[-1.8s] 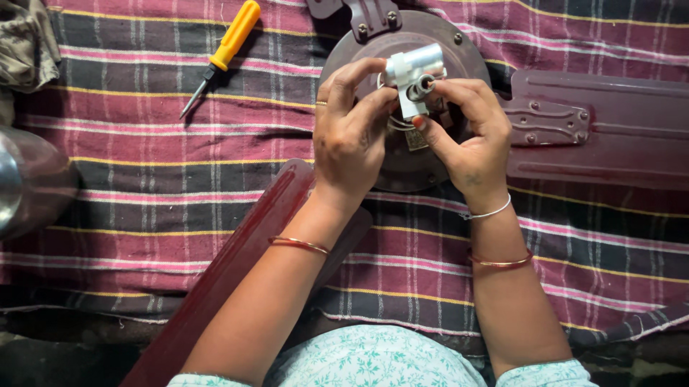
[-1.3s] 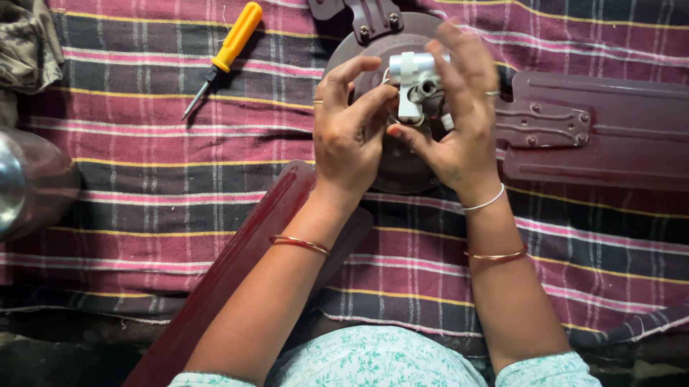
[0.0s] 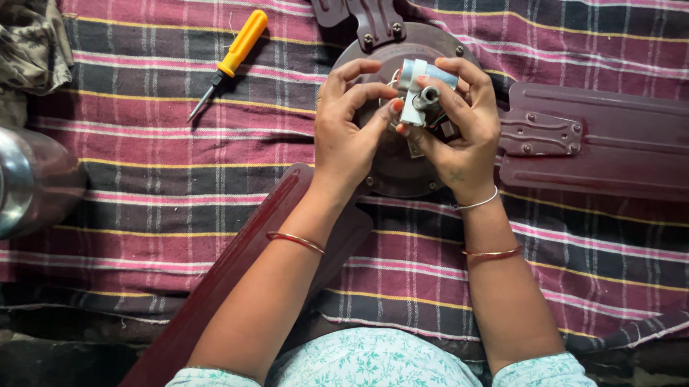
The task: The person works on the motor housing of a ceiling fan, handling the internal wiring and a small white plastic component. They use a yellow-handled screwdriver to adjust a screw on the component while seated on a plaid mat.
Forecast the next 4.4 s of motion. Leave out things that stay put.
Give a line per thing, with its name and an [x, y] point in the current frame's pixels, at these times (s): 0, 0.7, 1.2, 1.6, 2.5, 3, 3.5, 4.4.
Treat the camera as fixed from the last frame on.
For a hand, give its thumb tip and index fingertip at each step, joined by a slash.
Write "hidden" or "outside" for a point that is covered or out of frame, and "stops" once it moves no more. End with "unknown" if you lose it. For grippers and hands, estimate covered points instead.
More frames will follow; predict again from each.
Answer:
yellow-handled screwdriver: [228, 66] [228, 66] [230, 62] [260, 35] [281, 67] [283, 72] [284, 73] [291, 80]
white plastic connector with capacitor: [419, 89] [417, 87] [423, 88] [418, 100] [405, 101] stops
left hand: [397, 107]/[392, 95] [381, 103]/[384, 88] [264, 60]/[245, 35] [272, 48]/[260, 20] [282, 67]/[272, 51] [284, 71]/[277, 60] [282, 78]/[281, 60] [276, 74]/[287, 59]
right hand: [395, 128]/[421, 81] [394, 126]/[417, 79] [400, 126]/[424, 79] [398, 136]/[421, 91] [387, 135]/[412, 91] stops

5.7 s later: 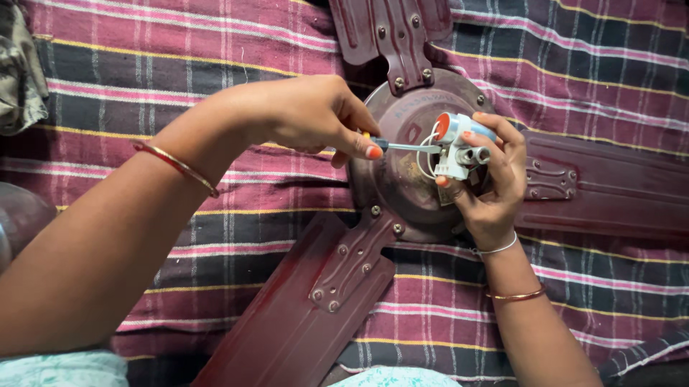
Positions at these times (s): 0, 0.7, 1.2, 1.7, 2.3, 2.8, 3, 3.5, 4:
yellow-handled screwdriver: [364, 139] [373, 128] [370, 134] [361, 153] [366, 137] [362, 138] [363, 134] [359, 145] [356, 139]
left hand: [377, 156]/[371, 146] [369, 129]/[395, 112] [367, 141]/[368, 132] [374, 161]/[374, 140] [364, 136]/[378, 117] [369, 155]/[370, 124] [371, 154]/[371, 129] [373, 159]/[368, 129] [369, 159]/[363, 132]

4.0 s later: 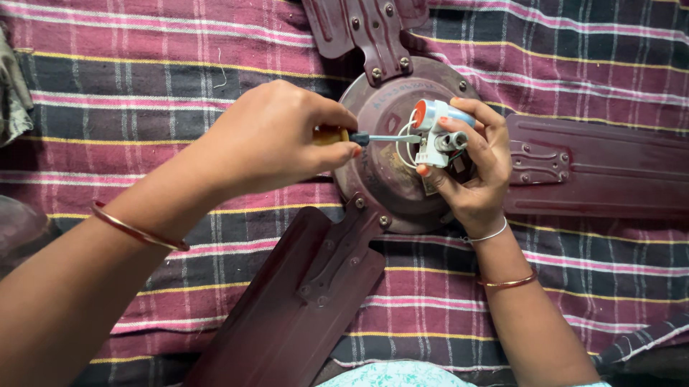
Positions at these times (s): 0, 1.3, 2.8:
yellow-handled screwdriver: [341, 137] [337, 130] [327, 133]
left hand: [355, 154]/[349, 129] [337, 133]/[343, 122] [352, 146]/[341, 136]

